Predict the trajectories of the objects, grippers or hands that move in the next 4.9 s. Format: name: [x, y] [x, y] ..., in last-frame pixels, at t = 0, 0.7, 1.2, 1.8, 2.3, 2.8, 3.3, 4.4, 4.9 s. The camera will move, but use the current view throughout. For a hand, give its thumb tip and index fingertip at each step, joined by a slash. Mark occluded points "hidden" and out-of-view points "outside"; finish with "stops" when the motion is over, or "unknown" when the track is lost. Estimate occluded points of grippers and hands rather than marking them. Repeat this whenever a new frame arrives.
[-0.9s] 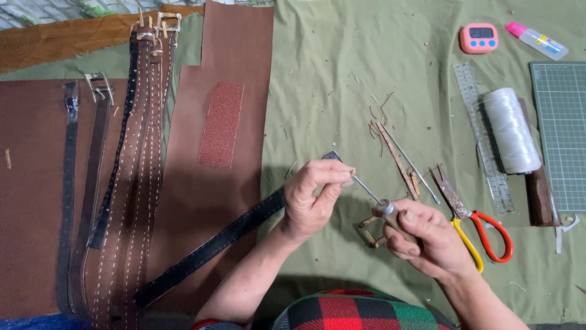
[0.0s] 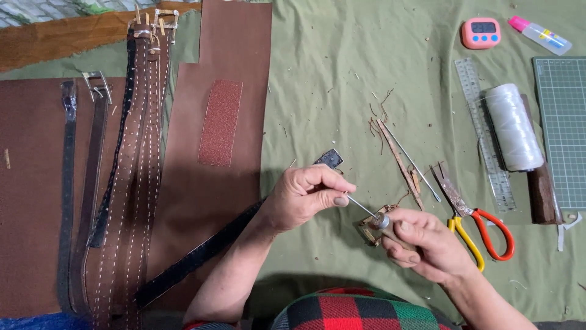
wooden-handled awl: [385, 223] [381, 218] [376, 224] [374, 218] [373, 217] [375, 220] [375, 228] [387, 235] [390, 225]
left hand: [347, 198]/[351, 186] [341, 197]/[344, 187] [337, 200]/[341, 193] [339, 193]/[343, 186] [339, 189]/[343, 184] [344, 191]/[349, 185] [345, 199]/[352, 192] [347, 203]/[355, 191] [351, 203]/[356, 190]
right hand: [398, 227]/[381, 226] [387, 234]/[382, 217] [381, 240]/[379, 220] [380, 234]/[378, 217] [374, 235]/[379, 212] [366, 242]/[380, 212] [377, 240]/[371, 225] [401, 238]/[371, 235] [393, 241]/[395, 213]

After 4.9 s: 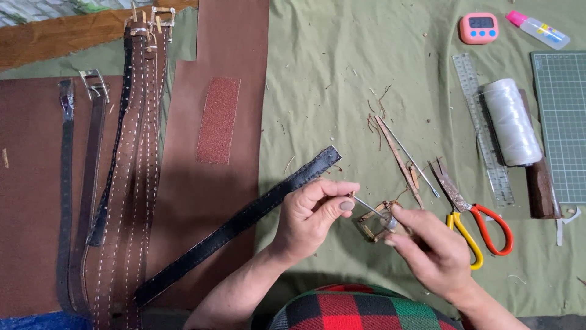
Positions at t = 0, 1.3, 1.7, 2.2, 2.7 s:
wooden-handled awl: [390, 223] [391, 228] [392, 235] [381, 229] [390, 221]
tiny brown leather piece: [352, 194] [350, 201] [352, 208] [351, 201] [352, 198]
left hand: [351, 201]/[355, 188] [346, 206]/[354, 197] [346, 211]/[353, 205] [345, 205]/[353, 197] [347, 203]/[354, 198]
right hand: [393, 238]/[395, 211] [396, 246]/[394, 217] [400, 250]/[393, 225] [392, 242]/[384, 226] [392, 238]/[397, 215]

